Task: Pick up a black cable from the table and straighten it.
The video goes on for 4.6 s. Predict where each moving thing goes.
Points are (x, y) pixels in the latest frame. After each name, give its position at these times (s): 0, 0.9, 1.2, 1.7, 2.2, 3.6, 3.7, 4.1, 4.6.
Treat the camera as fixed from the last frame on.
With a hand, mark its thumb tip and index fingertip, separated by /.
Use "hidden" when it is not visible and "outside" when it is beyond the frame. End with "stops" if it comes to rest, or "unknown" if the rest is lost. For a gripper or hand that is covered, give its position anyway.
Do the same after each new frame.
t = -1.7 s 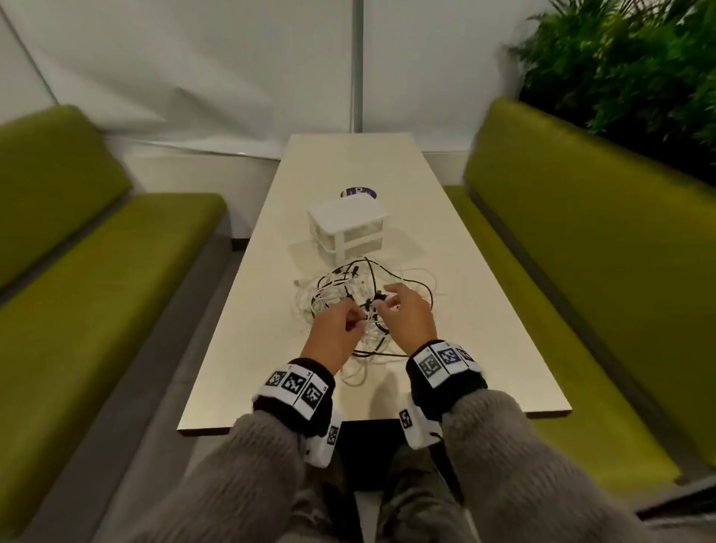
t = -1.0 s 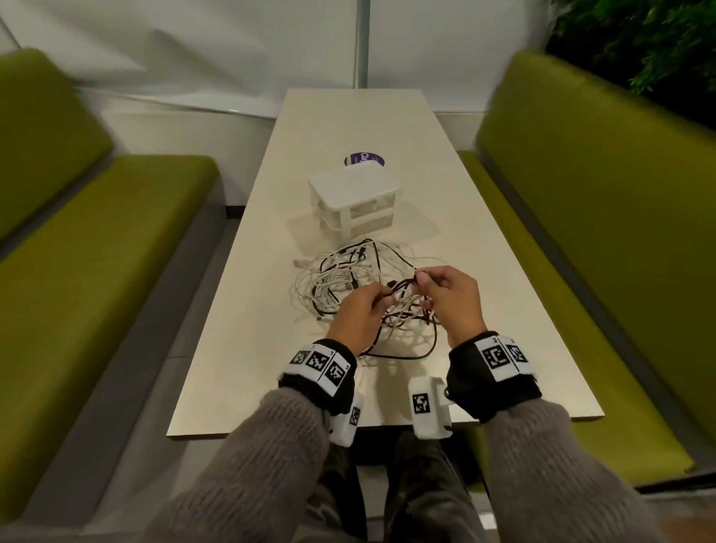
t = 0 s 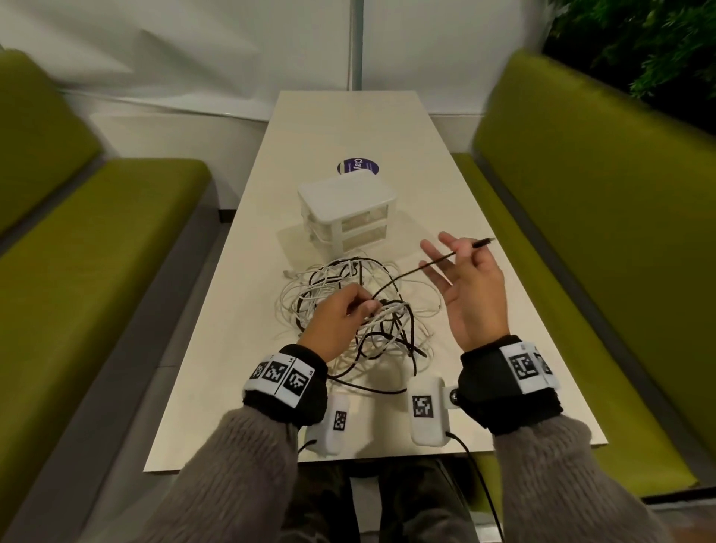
thin black cable: (394, 280) (406, 288) (404, 287) (409, 298) (437, 279) (393, 293) (409, 284) (395, 271) (415, 275)
left hand: (375, 300)/(374, 305) (389, 302)/(400, 303) (381, 300)/(383, 308) (391, 310)/(393, 324) (381, 311)/(382, 325) (376, 311)/(380, 316) (371, 310)/(378, 319) (378, 304)/(376, 324) (377, 319)/(381, 329)
right hand: (460, 241)/(447, 242) (475, 222)/(461, 227) (487, 227)/(473, 230) (474, 235)/(461, 241) (619, 136)/(596, 144) (464, 259)/(448, 270) (501, 238)/(491, 249) (378, 299)/(386, 302) (380, 309)/(377, 312)

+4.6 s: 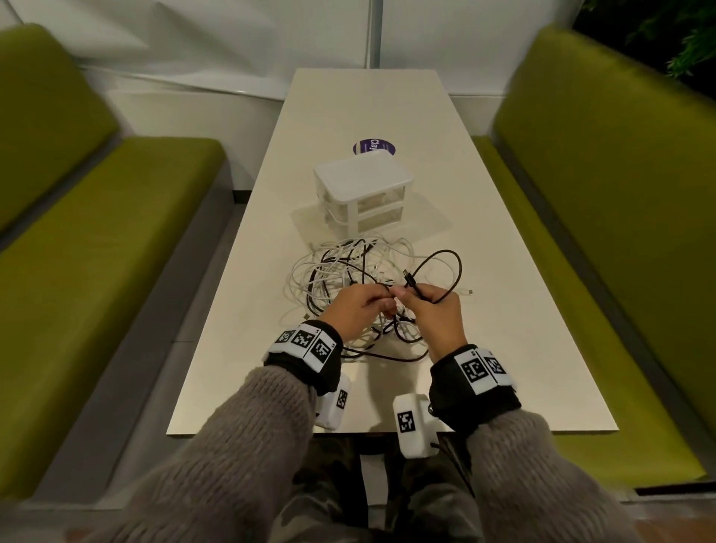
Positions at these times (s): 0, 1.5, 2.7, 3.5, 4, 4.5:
thin black cable: (431, 256) (476, 273) (418, 211) (452, 222) (470, 171) (464, 178)
left hand: (391, 300)/(395, 310) (393, 296)/(393, 296) (379, 289)/(378, 281) (376, 293)/(375, 283) (372, 302)/(370, 287) (411, 254)/(418, 268)
right hand: (395, 290)/(391, 293) (402, 284)/(404, 293) (384, 290)/(396, 305) (414, 289)/(426, 301) (439, 249)/(449, 265) (423, 237)/(433, 259)

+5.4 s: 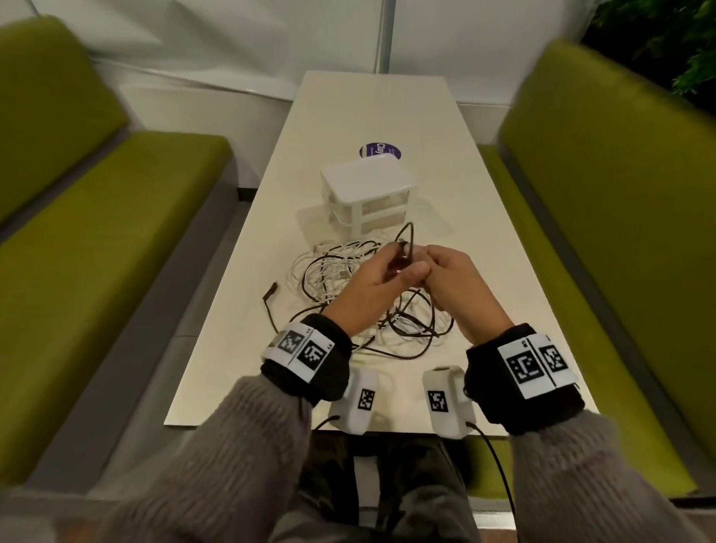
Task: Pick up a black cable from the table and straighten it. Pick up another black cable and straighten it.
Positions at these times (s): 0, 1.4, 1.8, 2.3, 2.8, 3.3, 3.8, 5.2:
thin black cable: (405, 241) (305, 291) (331, 314) (297, 286) (233, 255) (301, 315) (335, 343) (357, 350)
left hand: (427, 262)/(427, 253) (274, 227)/(253, 240) (349, 311)/(326, 337) (159, 273)/(153, 273) (34, 216)/(22, 183) (202, 316)/(220, 317) (341, 294)/(341, 291) (371, 287)/(374, 280)
right hand: (414, 247)/(401, 267) (447, 237)/(437, 244) (421, 245)/(418, 247) (467, 250)/(461, 250) (435, 247)/(425, 252) (436, 251)/(426, 258) (442, 260)/(431, 261) (427, 284)/(433, 293)

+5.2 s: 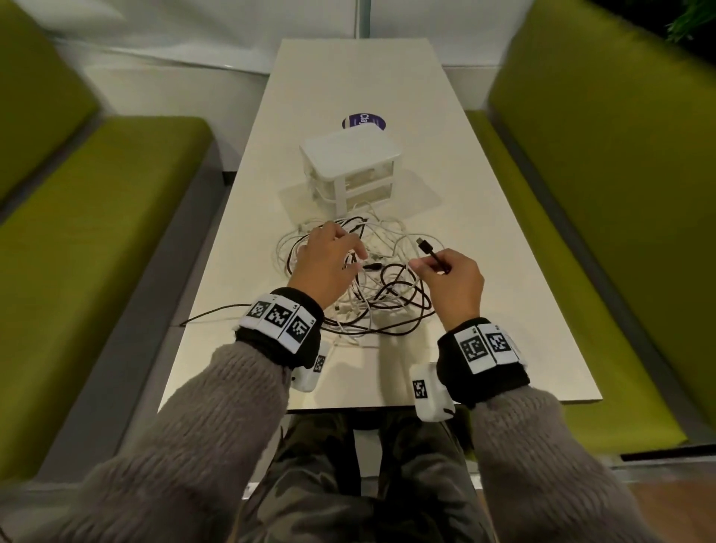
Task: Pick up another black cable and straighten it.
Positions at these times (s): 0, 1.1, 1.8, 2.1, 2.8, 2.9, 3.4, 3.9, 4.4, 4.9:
thin black cable: (347, 328) (358, 319) (358, 320) (363, 313) (355, 308) (355, 308) (350, 303) (349, 314) (342, 324) (357, 324)
thick black cable: (392, 291) (388, 260) (387, 255) (391, 257) (399, 263) (398, 262) (397, 264) (399, 259) (371, 258) (380, 264)
left hand: (357, 263)/(360, 256) (382, 209)/(375, 205) (387, 258)/(388, 262) (378, 267)/(374, 267) (372, 257)/(369, 259) (372, 254)/(369, 258) (369, 269)/(366, 270) (364, 265)/(361, 265) (376, 246)/(376, 251) (369, 277)/(364, 281)
right hand: (414, 257)/(421, 265) (412, 250)/(422, 253) (413, 224)/(411, 231) (456, 217)/(449, 219) (477, 221)/(458, 215) (471, 219)/(447, 222) (475, 213)/(453, 224) (458, 211)/(440, 230) (370, 245)/(376, 249) (407, 239)/(415, 253)

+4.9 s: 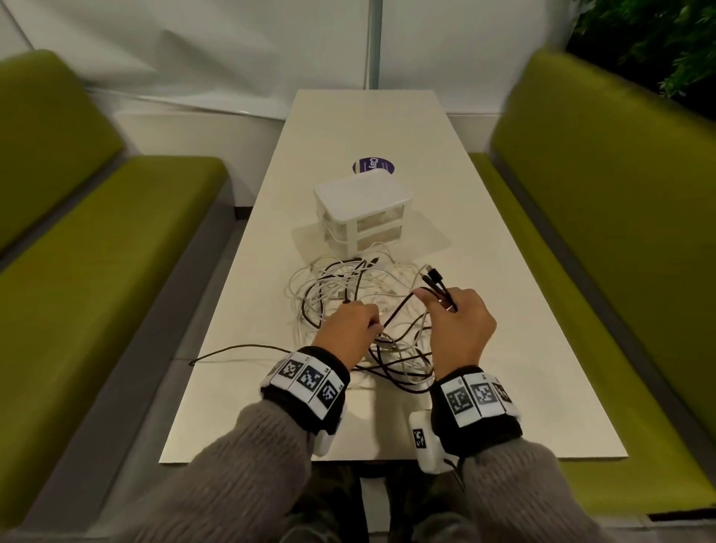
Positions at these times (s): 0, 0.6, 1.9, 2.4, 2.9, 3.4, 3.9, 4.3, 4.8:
thin black cable: (369, 369) (374, 367) (365, 369) (370, 371) (382, 357) (363, 382) (373, 399) (375, 389) (376, 374)
thick black cable: (396, 313) (400, 303) (405, 313) (406, 318) (429, 284) (410, 331) (409, 307) (419, 293) (431, 274)
left hand: (381, 320)/(376, 323) (387, 325)/(379, 327) (398, 336)/(396, 319) (391, 334)/(392, 323) (388, 328)/(386, 324) (376, 314)/(373, 313) (391, 313)/(387, 311) (392, 336)/(400, 336) (394, 328)/(394, 330)
right hand: (419, 284)/(428, 298) (433, 269)/(440, 264) (408, 288)/(397, 304) (413, 285)/(401, 303) (462, 242)/(443, 257) (442, 285)/(434, 301) (406, 308)/(395, 318) (430, 292)/(421, 302) (449, 269)/(438, 282)

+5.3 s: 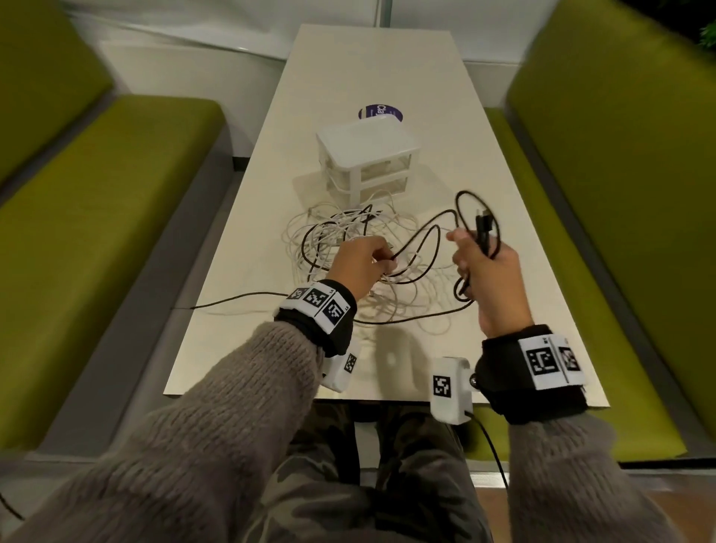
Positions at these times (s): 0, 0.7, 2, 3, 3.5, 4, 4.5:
thin black cable: (380, 322) (374, 331) (390, 309) (377, 322) (373, 318) (363, 314) (365, 309)
thick black cable: (436, 222) (419, 240) (435, 242) (409, 233) (400, 240) (402, 232) (407, 226)
left hand: (392, 264)/(390, 262) (400, 270)/(393, 270) (391, 286)/(391, 278) (386, 272)/(375, 276) (380, 267)/(380, 265) (375, 254)/(386, 242) (387, 282)/(383, 269)
right hand: (456, 232)/(449, 237) (408, 247)/(411, 242) (439, 222)/(442, 218) (395, 247)/(404, 257) (401, 277)/(397, 259) (391, 262)/(397, 261) (420, 259)/(422, 266)

